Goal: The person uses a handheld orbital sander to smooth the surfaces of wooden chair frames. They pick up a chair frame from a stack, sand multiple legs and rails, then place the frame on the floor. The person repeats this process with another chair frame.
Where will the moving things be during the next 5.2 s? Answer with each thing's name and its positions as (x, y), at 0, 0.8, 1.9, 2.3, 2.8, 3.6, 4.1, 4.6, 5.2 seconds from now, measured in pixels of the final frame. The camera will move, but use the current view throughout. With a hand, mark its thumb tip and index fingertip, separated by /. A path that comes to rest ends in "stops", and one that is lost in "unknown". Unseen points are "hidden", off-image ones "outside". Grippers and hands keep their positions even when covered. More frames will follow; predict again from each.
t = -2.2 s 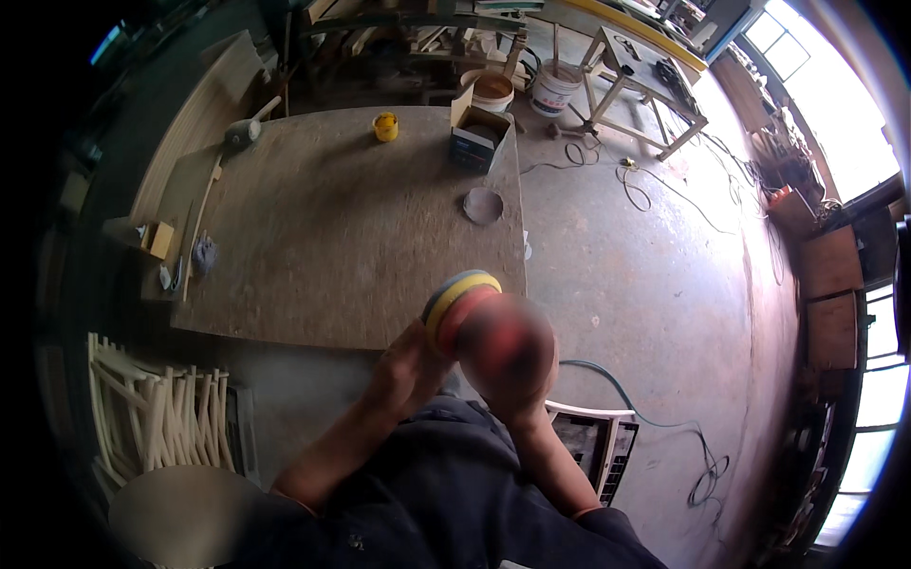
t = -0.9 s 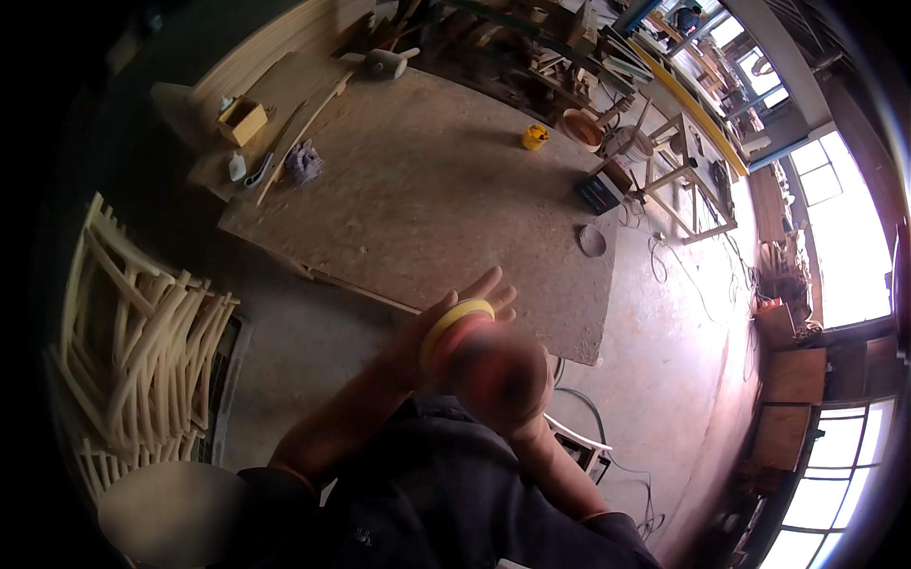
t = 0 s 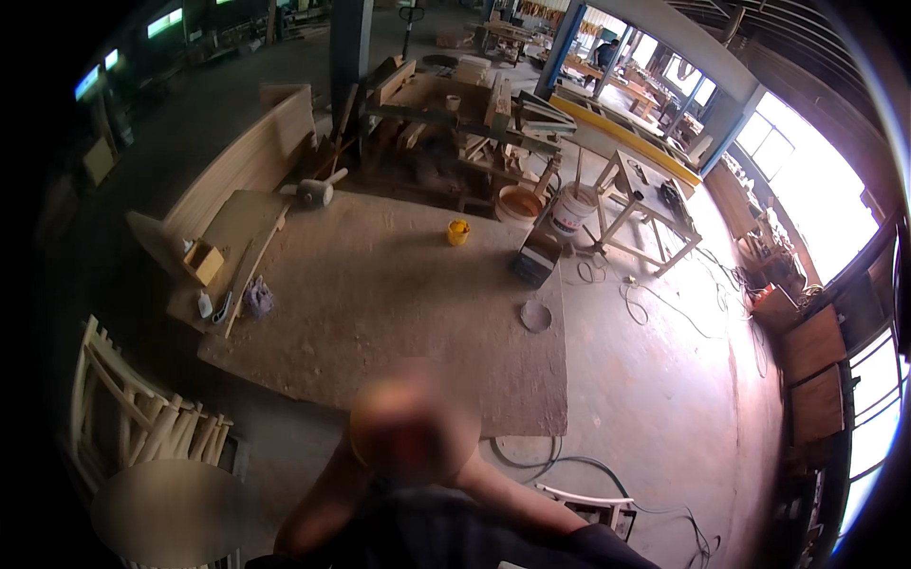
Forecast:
red and yellow orbital sander: (401, 427) (408, 444) (511, 385) (511, 385) (511, 385) (511, 385) (511, 385) (517, 381) (492, 383)
light wooden chair frame: (114, 384) (114, 384) (114, 384) (114, 384) (101, 448) (82, 299) (320, 179) (389, 205) (360, 218)
left hand: (366, 390)/(403, 374) (324, 391)/(358, 363) (298, 516)/(311, 520) (195, 553)/outside (143, 525)/(148, 534) unknown
right hand: (384, 438)/(401, 406) (402, 454)/(404, 420) (496, 373)/(498, 371) (414, 391)/(420, 379) (168, 424)/(168, 407) (182, 389)/(191, 397) (300, 327)/(306, 324) (502, 384)/(529, 376) (488, 384)/(507, 374)

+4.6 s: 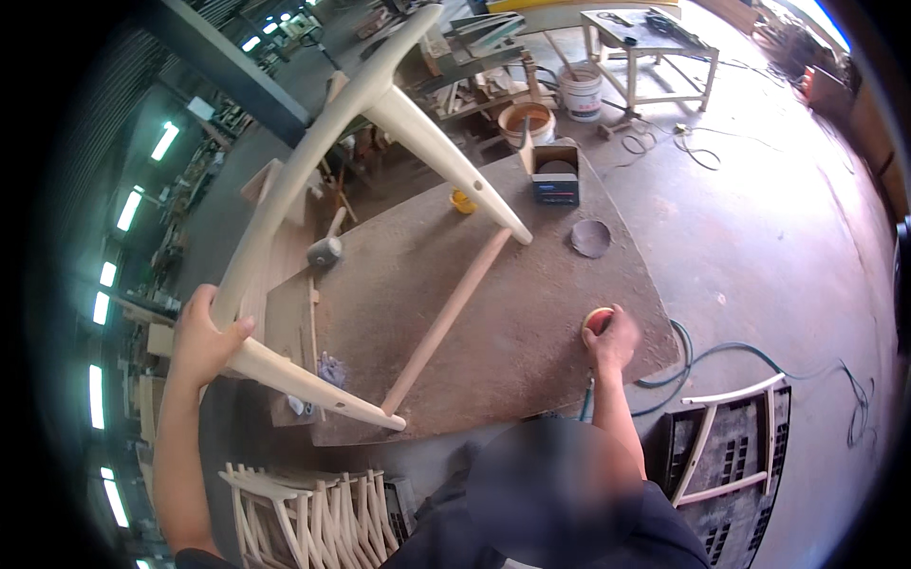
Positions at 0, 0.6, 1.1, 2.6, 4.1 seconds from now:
red and yellow orbital sander: (601, 323) (569, 344) (284, 359) (259, 314) (284, 346)
light wooden chair frame: (363, 235) (339, 271) (313, 281) (315, 303) (328, 277)
left hand: (248, 324)/(219, 298) (207, 313)/(217, 319) (201, 281)/(223, 282) (201, 279)/(223, 282) (194, 317)/(201, 306)
right hand: (586, 334)/(611, 310) (563, 349)/(583, 325) (296, 374)/(295, 353) (269, 317)/(272, 291) (290, 365)/(289, 332)

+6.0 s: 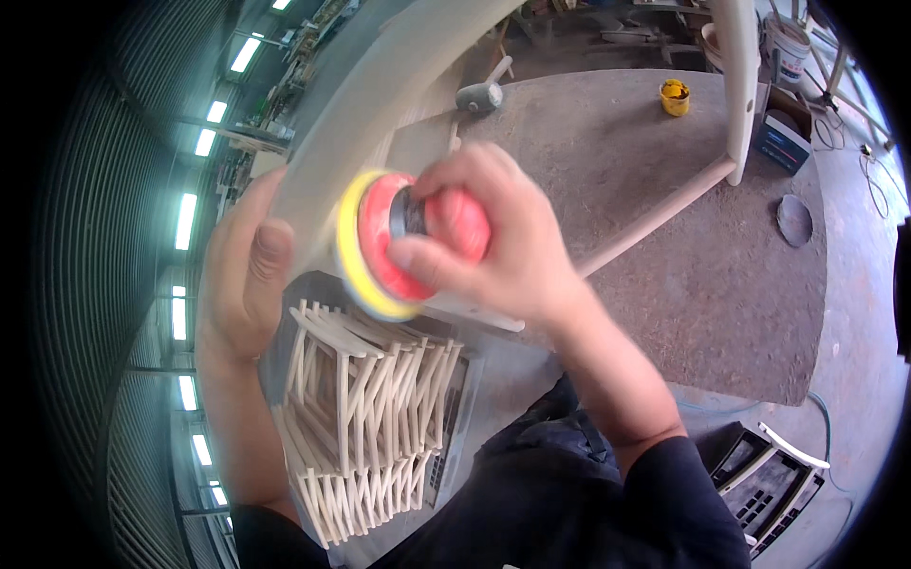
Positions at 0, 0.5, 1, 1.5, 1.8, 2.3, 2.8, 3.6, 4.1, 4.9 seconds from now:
red and yellow orbital sander: (408, 235) (407, 219) (410, 207) (332, 338) (410, 379) (478, 384) (596, 385) (721, 419) (685, 426) (836, 342)
light wooden chair frame: (498, 149) (494, 150) (492, 151) (496, 165) (484, 178) (421, 213) (333, 212) (487, 170) (501, 169) (651, 204)
left hand: (276, 228)/(292, 169) (281, 232)/(285, 172) (288, 231)/(295, 151) (272, 160)/(317, 129) (330, 227)/(370, 103) (297, 324)/(310, 247) (223, 294)/(232, 229) (348, 71)/(402, 13) (417, 65)/(425, 25) (618, 43)/outside
right hand: (406, 252)/(427, 195) (399, 238)/(413, 177) (390, 191)/(388, 159) (347, 372)/(332, 347) (413, 407)/(401, 367) (476, 403)/(481, 368) (586, 399)/(619, 365) (706, 429)/(749, 414) (666, 428)/(714, 423) (826, 352)/(869, 350)

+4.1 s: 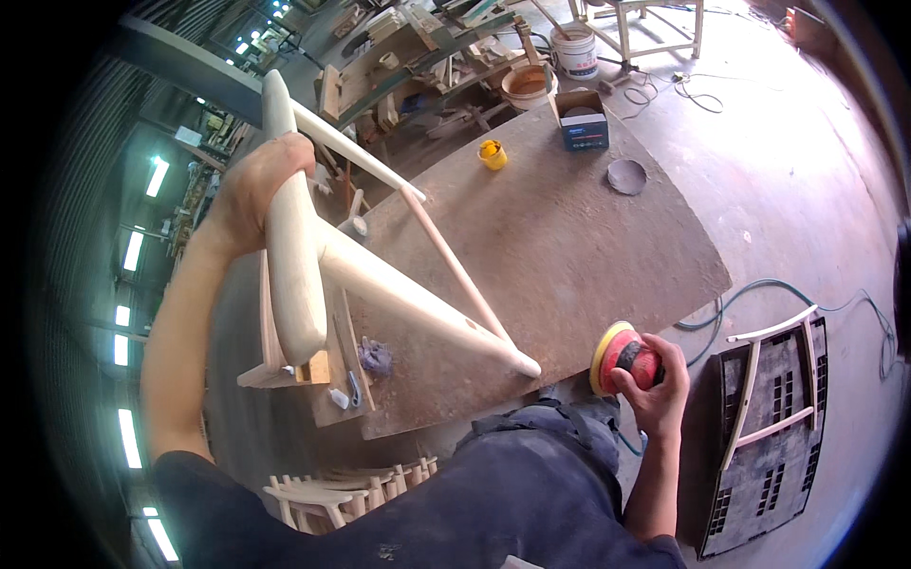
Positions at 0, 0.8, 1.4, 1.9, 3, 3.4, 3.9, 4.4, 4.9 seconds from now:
red and yellow orbital sander: (628, 361) (643, 194) (564, 114) (495, 134) (575, 131) (509, 143) (500, 119) (586, 98) (589, 145)
light wooden chair frame: (377, 249) (468, 216) (457, 210) (461, 208) (436, 223) (409, 233) (414, 238) (423, 223) (422, 221)
left hand: (305, 200)/(306, 170) (403, 138)/(404, 91) (450, 51)/(421, 80) (445, 42)/(423, 77) (468, 69)/(418, 75) (467, 49)/(440, 51) (449, 33)/(426, 45) (459, 30)/(432, 54) (428, 37)/(419, 48)
right hand: (615, 375)/(648, 341) (638, 204)/(681, 175) (561, 119)/(592, 86) (483, 182)/(479, 165) (562, 140)/(603, 105) (501, 173)/(498, 156) (473, 178)/(463, 169) (573, 123)/(597, 74) (578, 155)/(610, 115)

